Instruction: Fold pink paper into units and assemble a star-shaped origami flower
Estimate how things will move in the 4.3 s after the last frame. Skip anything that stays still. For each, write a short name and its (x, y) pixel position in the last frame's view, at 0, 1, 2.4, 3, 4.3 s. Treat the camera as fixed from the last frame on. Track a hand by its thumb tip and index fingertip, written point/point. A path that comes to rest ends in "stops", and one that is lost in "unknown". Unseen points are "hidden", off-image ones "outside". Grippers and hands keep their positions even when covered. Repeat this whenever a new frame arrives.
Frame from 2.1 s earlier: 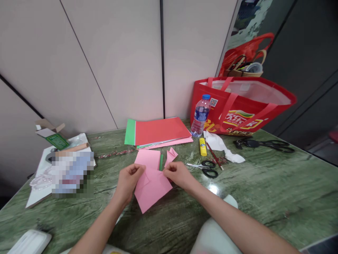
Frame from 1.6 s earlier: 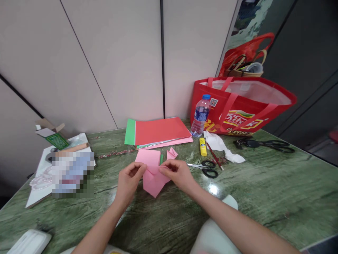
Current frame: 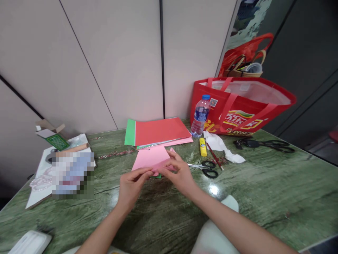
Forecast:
left hand: (152, 173)/(153, 170) (151, 170)/(151, 162) (153, 174)/(153, 166) (153, 174)/(153, 167) (153, 174)/(153, 169)

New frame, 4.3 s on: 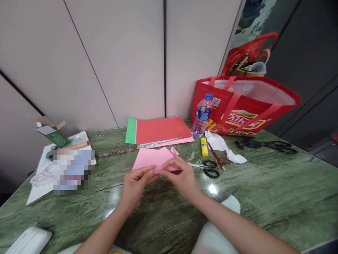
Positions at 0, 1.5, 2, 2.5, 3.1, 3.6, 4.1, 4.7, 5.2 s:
pink origami paper sheet: (162, 160) (159, 160) (153, 155) (161, 161) (160, 160) (166, 179) (162, 180) (161, 184) (161, 187)
left hand: (155, 173)/(154, 168) (153, 170)/(150, 163) (149, 167)/(147, 159) (159, 175)/(151, 156) (154, 170)/(144, 155) (156, 172)/(149, 157) (155, 169)/(155, 179) (158, 172)/(157, 180) (158, 173)/(156, 182)
right hand: (160, 171)/(163, 170) (167, 168)/(170, 154) (171, 160)/(175, 151) (160, 172)/(164, 155) (161, 170)/(164, 158) (163, 168)/(165, 158) (162, 167)/(163, 166) (163, 170)/(157, 165) (162, 172)/(152, 165)

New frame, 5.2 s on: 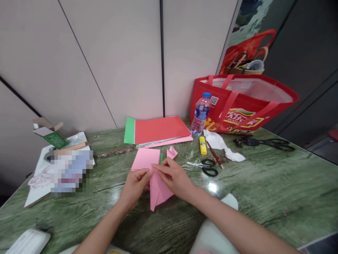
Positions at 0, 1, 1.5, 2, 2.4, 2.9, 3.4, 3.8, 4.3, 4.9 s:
pink origami paper sheet: (159, 187) (160, 186) (156, 183) (156, 184) (156, 185) (158, 190) (160, 196) (160, 194) (162, 194) (162, 192)
left hand: (156, 173)/(154, 182) (159, 175)/(159, 180) (154, 170)/(157, 172) (154, 171)/(156, 172) (155, 170)/(155, 175) (159, 176)/(153, 175) (162, 179)/(156, 168) (159, 177)/(155, 167) (162, 181)/(157, 164) (162, 179)/(156, 163)
right hand: (160, 172)/(151, 165) (161, 171)/(157, 167) (159, 173)/(151, 166) (156, 177)/(150, 168) (153, 184)/(149, 170) (157, 172)/(156, 172) (157, 173)/(159, 171) (158, 175)/(154, 172) stops

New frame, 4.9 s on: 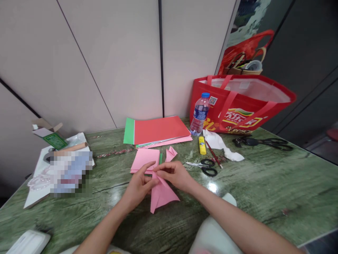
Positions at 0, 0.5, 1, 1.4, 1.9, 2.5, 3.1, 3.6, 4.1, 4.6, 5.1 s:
pink origami paper sheet: (162, 192) (160, 192) (160, 190) (158, 190) (159, 190) (160, 190) (161, 194) (160, 196) (159, 197) (150, 188) (150, 187)
left hand: (161, 179)/(156, 163) (160, 178)/(156, 163) (160, 177)/(156, 164) (159, 177)/(156, 166) (159, 177)/(157, 174) (159, 178)/(152, 180) (157, 175)/(150, 183) (156, 173)/(153, 180) (156, 174)/(151, 182) (146, 166)/(140, 175) (147, 167)/(142, 175)
right hand: (157, 173)/(153, 172) (157, 180)/(152, 171) (157, 182)/(155, 176) (157, 184)/(155, 175) (157, 184)/(157, 177) (156, 182)/(156, 178) (156, 190)/(160, 177) (154, 188)/(157, 185) (153, 182)/(154, 184) (155, 181)/(158, 185) (156, 180)/(161, 185)

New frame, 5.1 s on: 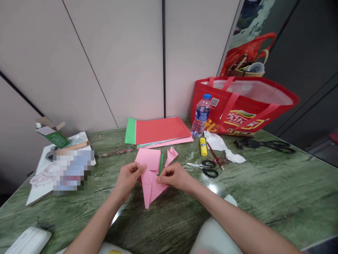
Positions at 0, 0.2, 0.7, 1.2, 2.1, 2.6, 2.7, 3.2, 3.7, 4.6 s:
pink origami paper sheet: (151, 186) (150, 185) (144, 181) (152, 182) (152, 185) (150, 184) (150, 184) (153, 186) (154, 178) (156, 173)
left hand: (148, 166)/(143, 175) (146, 164)/(141, 173) (142, 163)/(139, 170) (151, 170)/(146, 179) (155, 173)/(144, 183) (158, 177)/(153, 187) (157, 177)/(149, 186) (155, 177)/(144, 184) (156, 181)/(153, 188) (163, 183)/(163, 184)
right hand: (157, 180)/(162, 185) (156, 180)/(162, 185) (157, 179)/(159, 175) (157, 183)/(153, 181) (160, 183)/(156, 182) (156, 189)/(161, 183) (157, 187)/(159, 183) (160, 183)/(160, 184) (157, 188)/(163, 177) (157, 178)/(161, 178)

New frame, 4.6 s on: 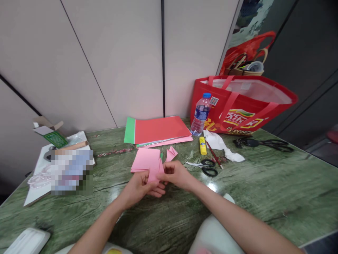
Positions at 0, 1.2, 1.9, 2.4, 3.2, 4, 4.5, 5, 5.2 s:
pink origami paper sheet: (156, 173) (154, 174) (157, 173) (153, 177) (154, 182) (153, 177) stops
left hand: (162, 183)/(163, 183) (164, 182)/(164, 184) (163, 187)/(169, 181) (152, 168)/(162, 185) (156, 170)/(153, 180) (155, 171)/(153, 174) (155, 173)/(154, 169) (160, 178)/(162, 176) (158, 177)/(159, 174)
right hand: (156, 177)/(160, 177) (155, 177)/(164, 178) (158, 172)/(166, 174) (159, 166)/(161, 176) (156, 188)/(160, 177) (166, 172)/(160, 172) (165, 176)/(154, 171) (158, 177)/(157, 166) (156, 179)/(155, 169)

